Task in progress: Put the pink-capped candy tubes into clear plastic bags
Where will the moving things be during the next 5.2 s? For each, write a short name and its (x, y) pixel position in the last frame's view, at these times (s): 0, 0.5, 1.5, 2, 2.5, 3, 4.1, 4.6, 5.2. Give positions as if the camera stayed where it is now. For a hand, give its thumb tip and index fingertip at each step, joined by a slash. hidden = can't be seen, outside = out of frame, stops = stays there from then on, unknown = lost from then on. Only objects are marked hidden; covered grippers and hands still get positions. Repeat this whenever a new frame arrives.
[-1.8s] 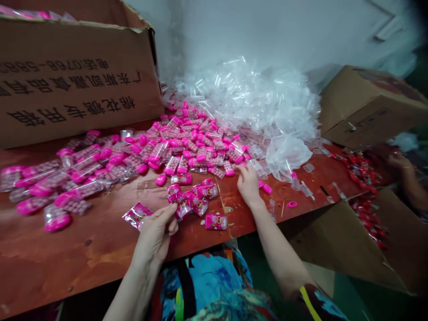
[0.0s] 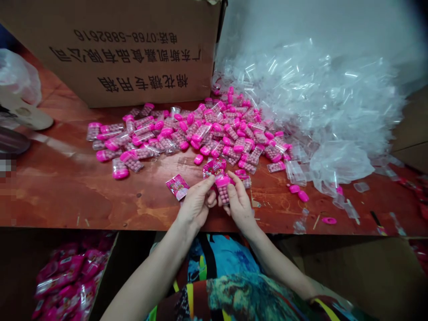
pink-capped candy tube: (223, 189) (221, 189) (216, 190) (207, 183) (206, 184) (208, 188) (212, 191) (213, 186) hidden
pink printed plastic sleeve: (214, 169) (211, 174) (207, 176) (195, 170) (194, 169) (200, 175) (207, 177) (210, 184) hidden
left hand: (216, 175)/(216, 188) (221, 183)/(219, 192) (213, 182)/(214, 194) (204, 175)/(204, 186) (203, 177)/(202, 188) (205, 181)/(208, 194) (208, 181)/(209, 192) (220, 192)/(219, 212) (187, 213)/(185, 205)
right hand: (228, 184)/(226, 173) (220, 193)/(219, 177) (210, 198)/(211, 182) (205, 193)/(207, 176) (209, 189)/(207, 175) (206, 193)/(206, 176) (209, 201)/(210, 182) (215, 197)/(213, 179) (207, 211)/(200, 201)

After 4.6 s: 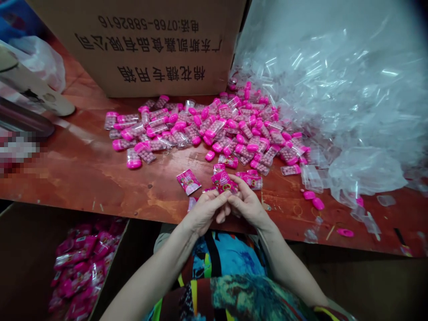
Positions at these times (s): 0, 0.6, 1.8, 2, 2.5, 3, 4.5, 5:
pink-capped candy tube: (290, 170) (290, 170) (290, 170) (290, 170) (290, 170) (281, 180) (235, 190) (237, 192)
pink printed plastic sleeve: hidden (203, 206) (230, 181) (238, 177) (244, 173) (238, 170) (226, 174) (221, 176)
left hand: (233, 191)/(230, 211) (196, 208)/(195, 199) (237, 187)/(226, 196) (244, 186)/(230, 196) (248, 177)/(237, 185) (244, 177)/(232, 185) (231, 177)/(231, 190) (236, 182)/(227, 205)
right hand: (226, 195)/(224, 176) (217, 208)/(210, 197) (233, 188)/(232, 173) (242, 184)/(241, 171) (288, 170)/(279, 165) (278, 179)/(291, 165) (238, 192)/(236, 191) (241, 197)/(235, 184)

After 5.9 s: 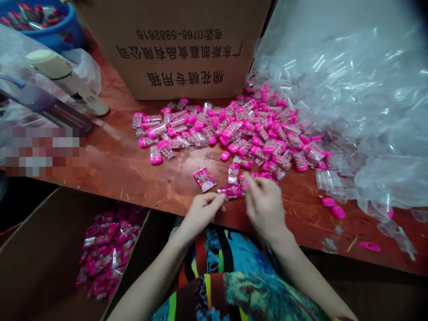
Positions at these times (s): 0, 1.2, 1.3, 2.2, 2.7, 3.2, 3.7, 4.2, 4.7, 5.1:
pink-capped candy tube: hidden hidden hidden hidden (307, 163) (264, 174) (238, 184) (238, 184) (239, 184) (235, 186)
pink printed plastic sleeve: (231, 192) (233, 174) (234, 171) (232, 164) (238, 168) (231, 166) (209, 173) (210, 174) (219, 176) (225, 175)
loose pink cap: hidden hidden hidden (305, 178) (305, 184) (304, 190) stops
left hand: (228, 194)/(227, 210) (231, 173)/(226, 186) (234, 171)/(230, 183) (234, 167)/(226, 176) (239, 170)/(231, 180) (232, 168)/(226, 176) (216, 171)/(211, 177) (218, 171)/(212, 177) (222, 174)/(219, 181) (226, 175)/(224, 184)
right hand: (246, 189)/(244, 172) (234, 176)/(231, 167) (238, 175)/(235, 165) (299, 177)/(296, 173) (303, 163)/(306, 154) (263, 174)/(258, 171) (246, 173)/(229, 175) (240, 182)/(232, 175) (238, 183)/(236, 180) (236, 187)/(236, 175)

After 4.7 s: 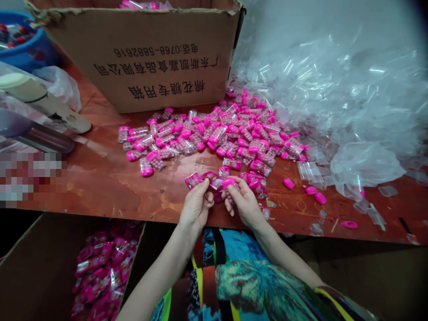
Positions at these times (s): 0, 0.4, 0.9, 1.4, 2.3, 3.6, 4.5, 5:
pink-capped candy tube: (229, 186) (226, 188) (222, 189) (224, 190) (222, 192) (221, 190) hidden hidden
pink printed plastic sleeve: (210, 181) (215, 179) (209, 176) (211, 177) (213, 183) (217, 187) hidden hidden
left hand: (212, 179)/(210, 186) (215, 179)/(215, 188) (220, 182)/(214, 198) (222, 182)/(219, 198) (222, 185)/(223, 208) (224, 191)/(225, 207) (184, 189)/(189, 197) (197, 183)/(197, 189)
right hand: (227, 185)/(226, 182) (226, 189)/(226, 177) (224, 196)/(225, 178) (224, 196)/(223, 180) (226, 195)/(224, 181) (227, 193)/(223, 184) (201, 193)/(195, 184) (205, 190)/(200, 185)

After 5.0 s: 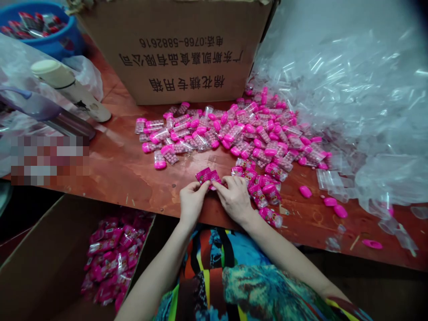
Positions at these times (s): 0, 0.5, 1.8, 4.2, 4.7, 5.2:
pink printed plastic sleeve: (213, 178) (224, 186) (245, 180) hidden hidden (268, 179)
left hand: (210, 181)/(209, 187) (218, 182)/(217, 197) (252, 186)/(242, 195) unknown
right hand: (217, 189)/(213, 183) (227, 191)/(224, 192) (248, 183)/(247, 174) unknown

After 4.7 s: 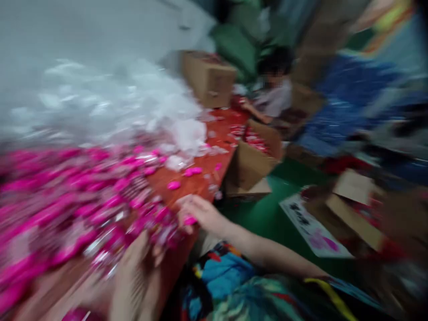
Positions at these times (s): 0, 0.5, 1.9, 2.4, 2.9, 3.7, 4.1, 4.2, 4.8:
pink printed plastic sleeve: hidden (92, 280) (138, 238) (183, 184) (160, 195) (87, 269) (92, 268) (88, 268) (110, 265)
left hand: (185, 215)/(193, 220) (81, 284)/(86, 297) (113, 238)/(119, 242) (183, 186)/(186, 189) (157, 196)/(160, 202) (90, 272)/(114, 270) (110, 263)/(130, 264) (109, 263)/(130, 265) (116, 266)/(137, 271)
right hand: (178, 206)/(172, 209) (135, 258)/(127, 247) (177, 214)/(179, 212) unknown

